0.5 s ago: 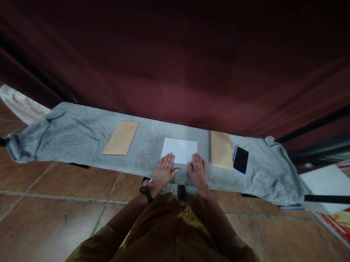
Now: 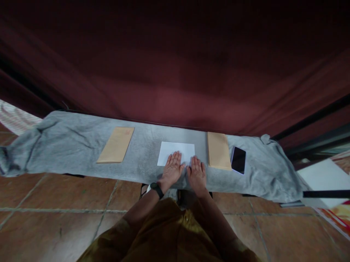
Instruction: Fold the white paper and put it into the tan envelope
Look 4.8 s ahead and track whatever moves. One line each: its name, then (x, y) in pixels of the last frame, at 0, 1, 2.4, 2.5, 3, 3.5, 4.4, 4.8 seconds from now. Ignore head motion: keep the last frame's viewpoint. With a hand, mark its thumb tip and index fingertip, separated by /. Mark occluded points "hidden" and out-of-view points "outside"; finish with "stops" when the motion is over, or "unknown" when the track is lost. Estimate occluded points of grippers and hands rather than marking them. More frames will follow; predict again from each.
left hand: (183, 165)/(180, 154) (166, 159)/(162, 150) (165, 162)/(161, 150) (164, 163)/(161, 151) (164, 163)/(164, 153) (177, 167)/(173, 157) (169, 166)/(165, 156) (170, 166)/(166, 156)
right hand: (189, 168)/(192, 158) (189, 168)/(192, 158) (182, 167)/(177, 171) (184, 166)/(180, 165) (179, 166)/(180, 157) (180, 166)/(181, 157) (194, 168)/(197, 159) (180, 162)/(180, 154)

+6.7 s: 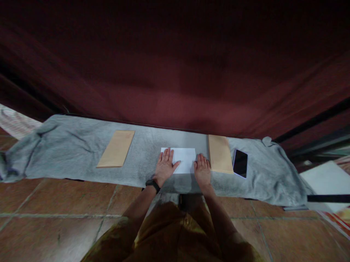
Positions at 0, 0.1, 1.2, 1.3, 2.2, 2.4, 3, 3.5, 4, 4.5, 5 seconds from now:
left hand: (179, 162)/(172, 151) (179, 162)/(172, 151) (175, 171)/(174, 160) (182, 178)/(183, 167) (172, 179)/(173, 171) (175, 178)/(178, 171) (177, 178)/(180, 171) (168, 171)/(172, 169) (165, 169)/(172, 167) (163, 171)/(166, 169) (165, 164)/(165, 161)
right hand: (196, 163)/(198, 156) (199, 165)/(201, 157) (193, 181)/(195, 169) (193, 181)/(195, 169) (196, 178)/(197, 168) (197, 170)/(197, 165) (191, 173)/(191, 177) (197, 178)/(196, 171) (197, 180)/(187, 168) (193, 173)/(186, 168) (190, 164)/(190, 161)

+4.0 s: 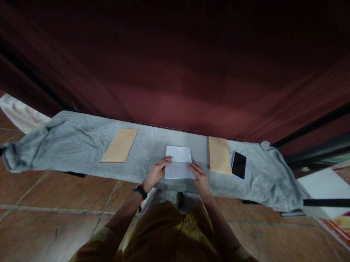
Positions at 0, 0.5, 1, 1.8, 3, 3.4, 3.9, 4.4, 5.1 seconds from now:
left hand: (165, 168)/(172, 166) (163, 170)/(166, 167) (165, 163)/(166, 160) (165, 165)/(165, 160) (173, 175)/(176, 163) (173, 174)/(169, 162) (186, 165)/(181, 156) (176, 163)/(172, 154) (175, 164)/(172, 154)
right hand: (195, 179)/(187, 168) (192, 173)/(186, 168) (189, 164)/(190, 161) (189, 166)/(189, 162) (176, 174)/(177, 164) (182, 174)/(183, 163) (185, 175)/(184, 164) (183, 171)/(184, 162) (180, 164)/(181, 156)

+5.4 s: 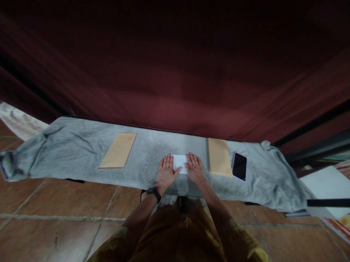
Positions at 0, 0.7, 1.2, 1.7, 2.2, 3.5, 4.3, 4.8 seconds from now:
left hand: (179, 168)/(172, 157) (175, 168)/(170, 158) (165, 169)/(163, 159) (180, 183)/(179, 171) (182, 186)/(180, 170) (170, 164)/(170, 158) (170, 168)/(167, 163) (165, 167)/(162, 154)
right hand: (186, 164)/(187, 156) (180, 178)/(182, 167) (182, 178)/(185, 167) (182, 178)/(185, 168) (183, 179)/(185, 168) (183, 178)/(184, 167) (184, 164)/(181, 163) (189, 170)/(190, 165)

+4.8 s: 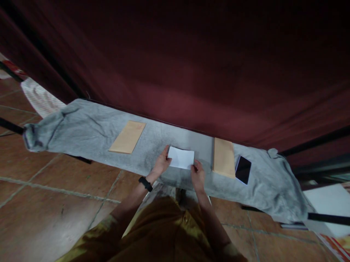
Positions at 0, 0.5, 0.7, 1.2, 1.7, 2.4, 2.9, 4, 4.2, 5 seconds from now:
left hand: (170, 159)/(168, 146) (176, 165)/(179, 157) (184, 175)/(184, 165) (185, 184)/(184, 168) (181, 185)/(180, 167) (187, 177)/(188, 166) (192, 165)/(193, 158) (177, 163)/(177, 154) (173, 163)/(174, 154) (173, 164)/(174, 154)
right hand: (192, 165)/(193, 161) (190, 165)/(191, 159) (190, 167)/(190, 161) (184, 174)/(185, 164) (184, 176)/(187, 164) (185, 177)/(185, 165) (185, 176)/(184, 169) (185, 175)/(184, 167) (186, 175)/(184, 167) (180, 163)/(181, 154)

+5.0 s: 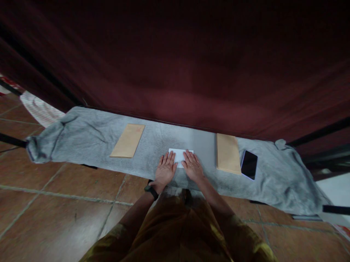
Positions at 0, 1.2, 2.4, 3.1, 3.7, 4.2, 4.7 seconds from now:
left hand: (176, 164)/(176, 154) (187, 171)/(187, 160) (196, 171)/(195, 161) (188, 162)/(189, 153) (176, 166)/(176, 157) (170, 168)/(178, 164) (173, 160)/(175, 160)
right hand: (183, 163)/(184, 153) (188, 164)/(189, 155) (188, 177)/(186, 167) (188, 175)/(187, 166) (189, 175)/(187, 165) (190, 173)/(188, 166) (195, 163)/(192, 162)

